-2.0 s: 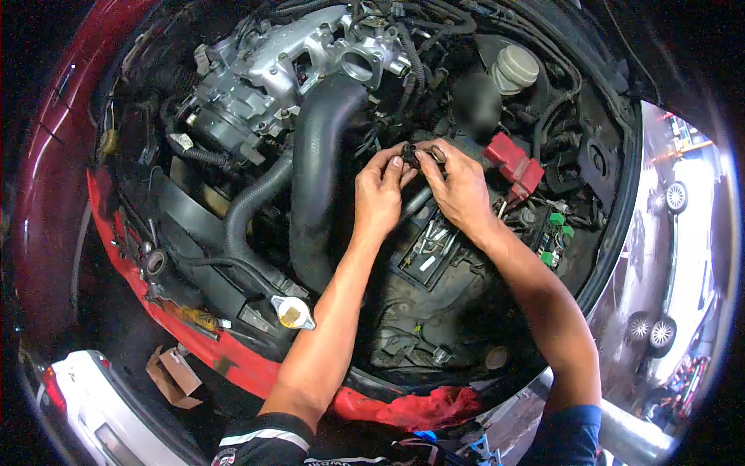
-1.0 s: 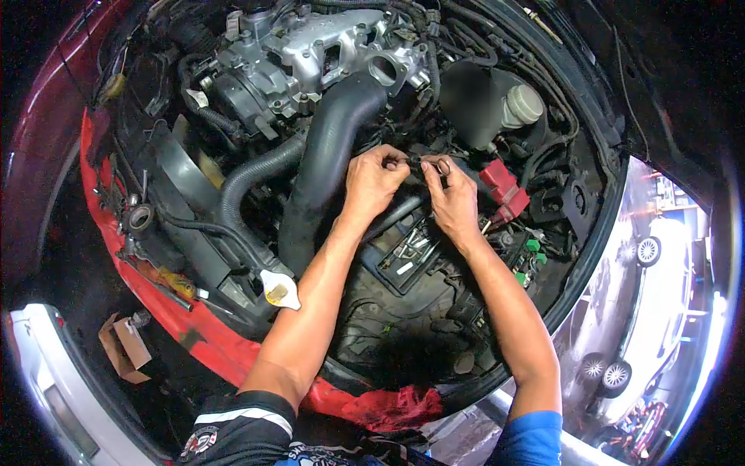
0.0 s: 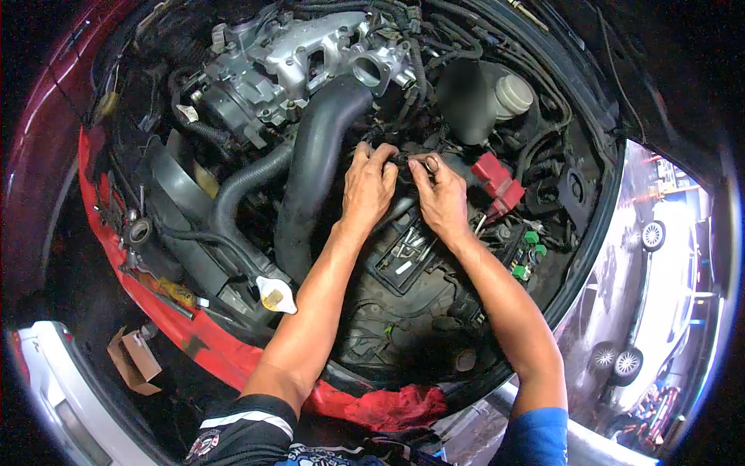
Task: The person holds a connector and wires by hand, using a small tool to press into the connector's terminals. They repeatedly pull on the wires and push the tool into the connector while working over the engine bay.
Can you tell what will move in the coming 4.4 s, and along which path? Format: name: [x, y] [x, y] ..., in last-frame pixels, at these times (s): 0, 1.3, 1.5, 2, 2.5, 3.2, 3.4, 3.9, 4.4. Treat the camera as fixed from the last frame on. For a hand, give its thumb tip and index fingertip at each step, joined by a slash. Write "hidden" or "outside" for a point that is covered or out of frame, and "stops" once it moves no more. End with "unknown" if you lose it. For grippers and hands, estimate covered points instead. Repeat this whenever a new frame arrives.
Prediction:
black wiring connector with orange seal: [402, 161] [403, 163] [403, 163] [415, 153] [419, 153] [413, 155] [415, 158] [408, 161] [408, 161]
small metal pin tool with ring: [428, 165] [421, 178] [420, 179] [437, 166] [436, 165] [433, 168] [433, 168] [442, 164] [398, 250]
left hand: [390, 164]/[391, 152] [384, 164]/[390, 155] [384, 167]/[389, 157] [379, 155]/[381, 134] [382, 160]/[377, 146] [389, 151]/[389, 150] [389, 147]/[394, 149] [386, 146]/[392, 145] [387, 146]/[391, 143]
right hand: [415, 165]/[417, 161] [413, 170]/[417, 158] [414, 171]/[417, 160] [422, 159]/[423, 153] [419, 160]/[419, 154] [415, 162]/[416, 155] [416, 163]/[419, 158] [427, 159]/[431, 162] [403, 261]/[405, 261]

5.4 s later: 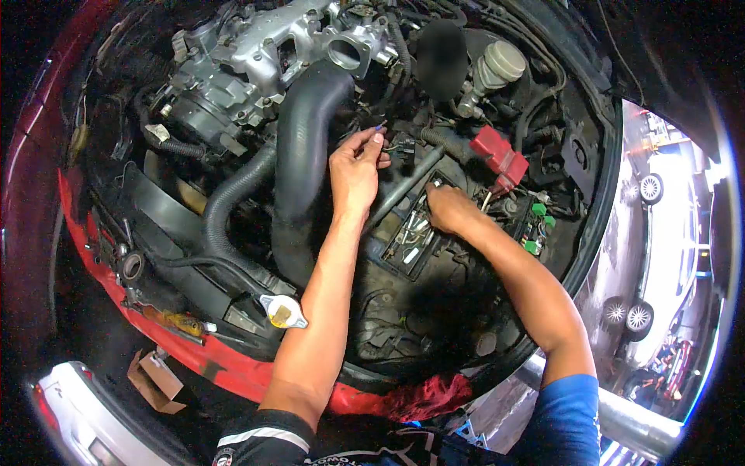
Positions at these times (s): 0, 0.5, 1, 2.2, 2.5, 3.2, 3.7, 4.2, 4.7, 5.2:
gray and black connector housing: [436, 183] [421, 115] [407, 114] [405, 119] [412, 136] [411, 133] [410, 135] [408, 134] [403, 137] [399, 133]
thin wire with blue-sealed terminal: [380, 129] [383, 130] [383, 127] [379, 127] [379, 130] [390, 133] stops
right hand: [437, 207]/[434, 194] [416, 128]/[410, 121] [414, 111]/[399, 107] [412, 122]/[408, 111] [416, 141]/[413, 129] [417, 141]/[412, 126] [418, 141]/[411, 134] [416, 143]/[411, 129] [411, 147]/[406, 132] [406, 140]/[403, 129]

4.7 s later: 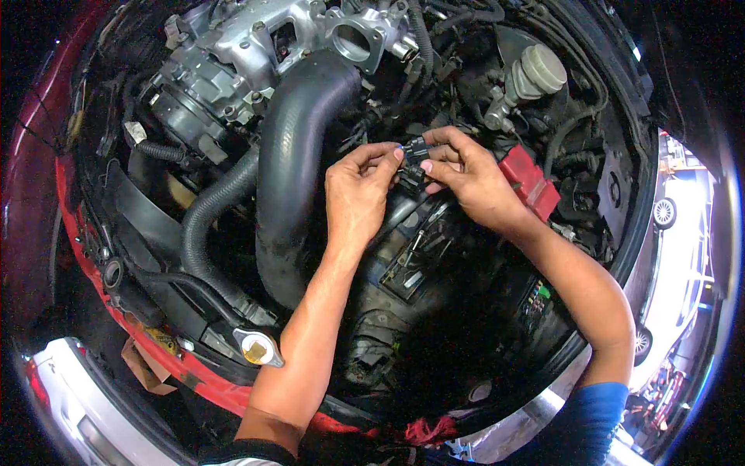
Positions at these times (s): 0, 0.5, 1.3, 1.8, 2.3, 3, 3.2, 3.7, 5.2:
right hand: [424, 164]/[421, 143] [420, 156]/[417, 140] [414, 159]/[416, 137] [417, 181]/[414, 146] [416, 184]/[417, 149] [413, 154]/[411, 135] [414, 154]/[411, 137] [412, 155]/[413, 137] [410, 159]/[412, 146]

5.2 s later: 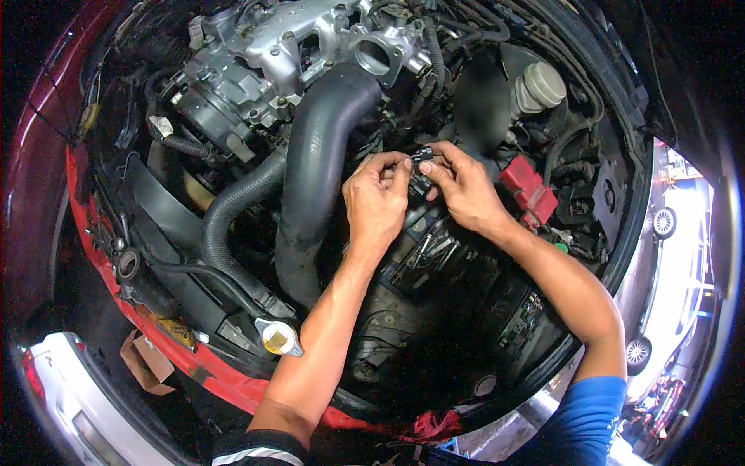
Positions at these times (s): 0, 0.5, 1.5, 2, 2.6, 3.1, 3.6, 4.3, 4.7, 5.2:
black wiring connector with orange seal: [419, 185] [419, 185] [431, 179] [430, 180] [434, 167] [438, 167] [437, 169] [416, 160] stops
gray and black connector housing: [423, 156] [423, 147] [427, 151] [427, 150] [423, 145] [427, 130] stops
thin wire with blue-sealed terminal: [411, 160] [412, 154] [415, 158] [415, 154] [419, 140] stops
left hand: [410, 161]/[403, 159] [408, 157]/[406, 150] [415, 167]/[411, 146] [409, 165]/[411, 147] [402, 164]/[398, 142] [411, 168]/[403, 147] [420, 175]/[417, 163] [405, 157]/[404, 143] stops
right hand: [424, 166]/[425, 154] [427, 155]/[422, 144] [441, 148]/[431, 154] [441, 150]/[429, 155] [442, 152]/[434, 145] [443, 172]/[433, 156] [441, 173]/[431, 158] [441, 177]/[431, 151] [444, 230]/[445, 229] [433, 271]/[429, 265]

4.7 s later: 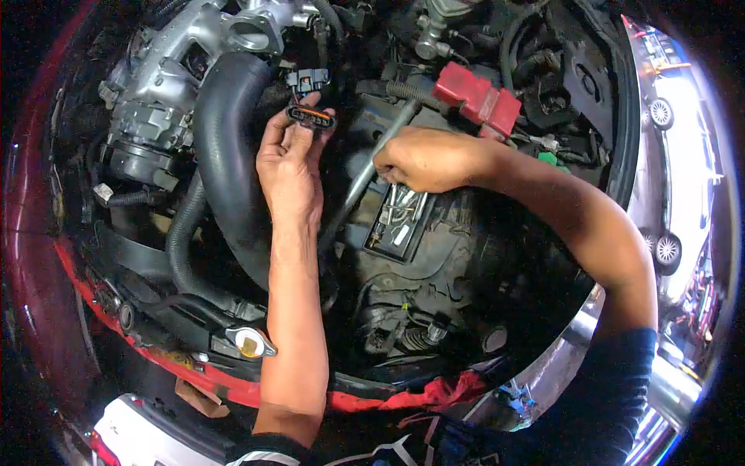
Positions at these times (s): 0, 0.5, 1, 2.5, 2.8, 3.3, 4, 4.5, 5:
small metal pin tool with ring: hidden hidden hidden [352, 101] [350, 112] [361, 55] [328, 121] [322, 124] [322, 124]
right hand: [394, 177]/[397, 174] [406, 222]/[401, 216] [391, 249]/[393, 243] [360, 112]/[356, 108] [368, 112]/[351, 104] [366, 70]/[365, 64] [345, 133]/[344, 120] [343, 145]/[339, 122] [343, 145]/[343, 125]

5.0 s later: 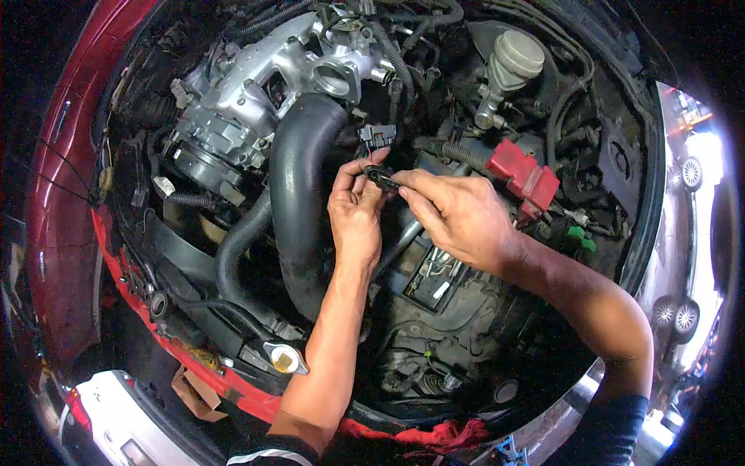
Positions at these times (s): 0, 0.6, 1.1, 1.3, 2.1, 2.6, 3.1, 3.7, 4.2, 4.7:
black wiring connector with orange seal: [382, 178] [381, 178] [383, 177] [383, 177] [388, 175] [393, 176] stops
small metal pin tool with ring: [393, 183] [392, 184] [392, 177] [392, 177] [399, 175] [402, 176] [403, 177] [408, 176] [410, 173] [414, 172]
right hand: [409, 205]/[411, 187] [407, 213]/[421, 199] [415, 217]/[418, 196] [415, 211]/[421, 194] [419, 207]/[420, 189] [419, 198]/[414, 169] [419, 207]/[422, 177] [405, 191]/[420, 173] [419, 197]/[423, 173] [405, 184]/[419, 167]

